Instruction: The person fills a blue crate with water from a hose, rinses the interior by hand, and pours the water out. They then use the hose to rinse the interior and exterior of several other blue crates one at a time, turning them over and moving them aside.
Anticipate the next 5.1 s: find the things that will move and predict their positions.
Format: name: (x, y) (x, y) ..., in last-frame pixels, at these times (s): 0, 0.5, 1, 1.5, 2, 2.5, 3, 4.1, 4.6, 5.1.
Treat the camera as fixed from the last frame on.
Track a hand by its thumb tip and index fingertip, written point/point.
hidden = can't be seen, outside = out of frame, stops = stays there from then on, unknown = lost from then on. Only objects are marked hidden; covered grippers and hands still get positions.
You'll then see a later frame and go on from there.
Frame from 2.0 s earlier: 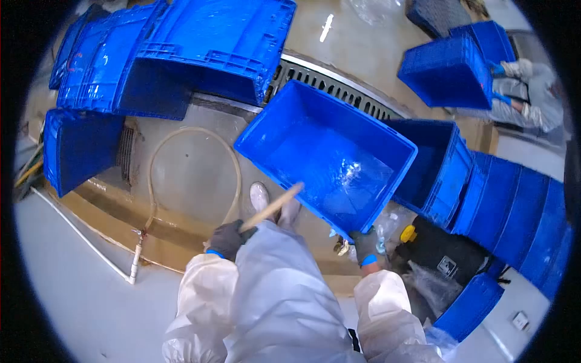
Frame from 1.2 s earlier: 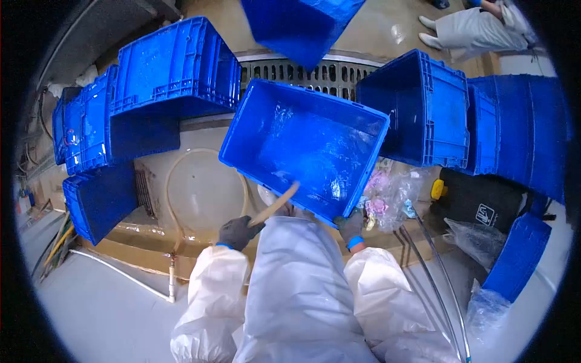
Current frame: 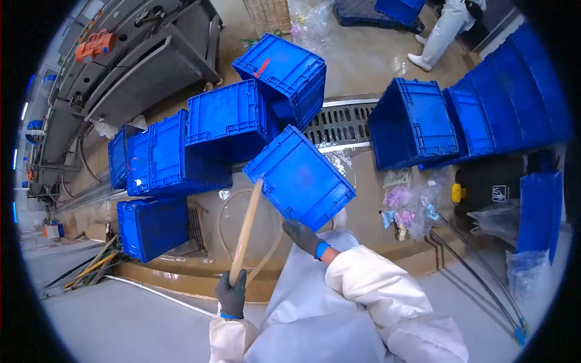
beige water hose: (247, 227) (300, 235) (320, 232) (337, 167) (363, 198) (322, 131) (307, 154) (325, 277) (311, 281) (315, 277)
blue plastic crate: (300, 179) (282, 171) stops
left hand: (242, 272)/(238, 276) (283, 275)/(278, 270) (292, 267)/(281, 260) (318, 211)/(306, 207) (350, 219)/(335, 220) (327, 160)/(316, 168) (303, 198)/(293, 203) (282, 297)/(274, 290) (266, 302)/(261, 296) (268, 297)/(263, 291)
right hand: (284, 231)/(284, 219) (308, 190)/(303, 203) (341, 180)/(332, 183) (338, 121)/(331, 125) (364, 166)/(355, 167) (306, 90)/(301, 95) (294, 117)/(288, 118) (340, 249)/(339, 242) (325, 254)/(320, 251) (340, 243)/(339, 240)

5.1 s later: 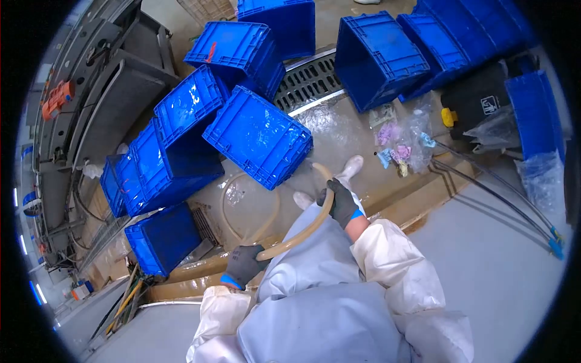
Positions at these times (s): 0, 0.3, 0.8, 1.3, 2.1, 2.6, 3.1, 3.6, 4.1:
beige water hose: (313, 225) (302, 221) (221, 208) (228, 213) (277, 184) (298, 161) (248, 183) (238, 189) (246, 178)
blue plastic crate: (259, 138) (259, 138) (256, 131) (267, 131) (310, 146) (312, 148) (324, 107) (326, 154) (328, 151)
left hand: (270, 259)/(264, 253) (260, 263)/(256, 257) (233, 252)/(231, 253) (232, 251)/(228, 253) (278, 194)/(272, 201) (293, 176)/(287, 181) (247, 205)/(244, 211) (238, 219)/(236, 224) (241, 208)/(240, 213)
right hand: (329, 182)/(328, 181) (309, 175)/(307, 165) (241, 184)/(249, 166) (254, 174)/(249, 157) (343, 153)/(341, 140) (348, 153)/(348, 146) (328, 126)/(327, 113) (335, 204)/(335, 191) (333, 199)/(334, 186)

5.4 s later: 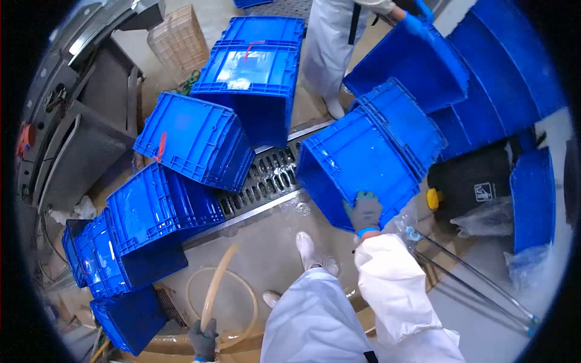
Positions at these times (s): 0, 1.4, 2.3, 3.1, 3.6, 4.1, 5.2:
beige water hose: (215, 283) (216, 300) (201, 338) (250, 315) (255, 314) (268, 307) (259, 294)
blue plastic crate: (162, 207) (152, 209) (212, 261) (251, 272) (254, 270) (250, 265) (271, 245)
left hand: (213, 321)/(209, 322) (226, 333)/(225, 340) outside (248, 334)/(245, 333) (254, 331)/(251, 335) (263, 324)/(258, 324) (260, 311)/(254, 318)
right hand: (345, 203)/(361, 197) (167, 242)/(151, 222) (223, 295)/(221, 277) (293, 302)/(291, 287) (298, 298)/(298, 284) (298, 290)/(297, 276) (311, 252)/(313, 239)

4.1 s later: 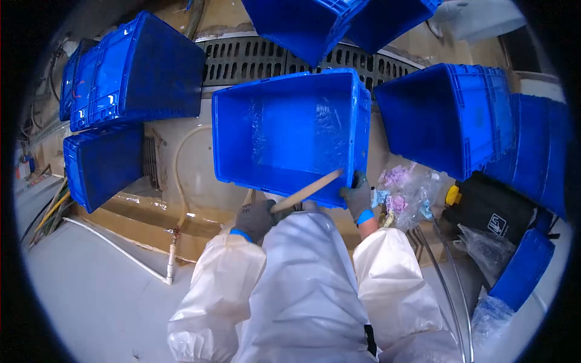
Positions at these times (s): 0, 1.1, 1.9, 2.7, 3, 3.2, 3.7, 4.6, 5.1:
beige water hose: (305, 192) (283, 175) (272, 163) (279, 165) (281, 163) (280, 163) (282, 162) (287, 173) (261, 177)
blue plastic crate: (290, 136) (311, 131) (307, 132) (307, 132) (307, 132) (307, 132) (307, 132) (312, 132) (311, 123)
left hand: (289, 213)/(275, 211) (275, 196)/(262, 202) (256, 184)/(247, 184) (263, 186)/(253, 186) (266, 184)/(256, 184) (266, 186)/(256, 185) (267, 184)/(257, 183) (273, 195)/(262, 199) (247, 207)/(233, 208)
right hand: (343, 190)/(347, 174) (355, 160)/(364, 148) (327, 132)/(331, 125) (327, 133)/(330, 126) (327, 135)/(328, 125) (323, 136)/(322, 128) (322, 138)/(321, 130) (379, 146)/(382, 143) (372, 148)/(374, 143)

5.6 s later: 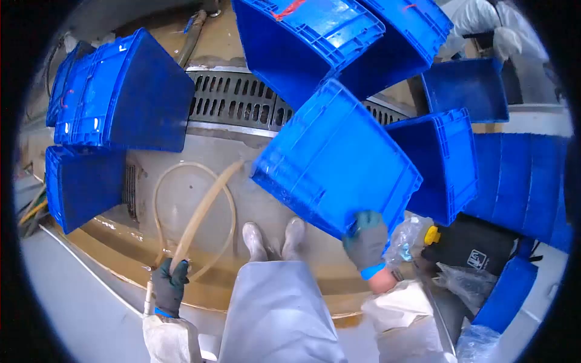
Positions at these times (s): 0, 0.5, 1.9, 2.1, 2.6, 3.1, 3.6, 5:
beige water hose: (202, 211) (193, 237) (301, 311) (238, 275) (327, 303) (363, 332) (356, 316) (192, 267)
blue plastic crate: (336, 163) (311, 222) (314, 241) (324, 230) (335, 192) (335, 192) (335, 192) (366, 159)
left hand: (184, 263)/(184, 266) (167, 281)/(172, 285) (239, 362)/(220, 357) (193, 349)/(188, 347) outside/(250, 360) outside/(324, 355) outside/(295, 357) (190, 332)/(190, 331)
right hand: (347, 229)/(354, 217) (312, 294)/(312, 288) (301, 302)/(296, 297) (315, 288)/(310, 282) (371, 256)/(352, 246) (389, 293)/(383, 287) (396, 273)/(394, 256) (379, 218)/(388, 202)

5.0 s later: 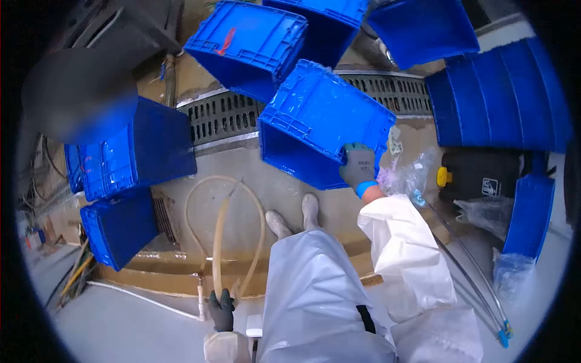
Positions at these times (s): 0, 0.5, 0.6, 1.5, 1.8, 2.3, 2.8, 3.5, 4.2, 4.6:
beige water hose: (219, 240) (211, 251) (209, 253) (237, 233) (265, 222) (276, 199) (282, 188) (272, 195) (253, 221) (222, 235)
blue plastic crate: (325, 125) (292, 180) (288, 188) (347, 111) (366, 113) (414, 98) (428, 98) (436, 82) (380, 72) (380, 72)
blue plastic crate with red tie: (247, 50) (247, 50) (247, 50) (247, 50) (247, 50) (247, 50) (247, 50) (247, 50) (250, 45) (243, 69)
left hand: (225, 291)/(226, 293) (219, 297)/(220, 300) (216, 298)/(217, 300) (237, 281)/(232, 282) (267, 268)/(259, 272) (280, 249)/(271, 254) (287, 235)/(274, 240) (274, 240)/(266, 245) (262, 272)/(253, 270) (233, 281)/(231, 276)
right hand: (343, 166)/(345, 151) (294, 225)/(295, 221) (288, 238)/(290, 231) (365, 135)/(366, 126) (398, 117)/(399, 112) (448, 109)/(452, 108) (413, 136)/(421, 129) (439, 111)/(448, 100) (263, 70)/(260, 53) (230, 109)/(235, 94)

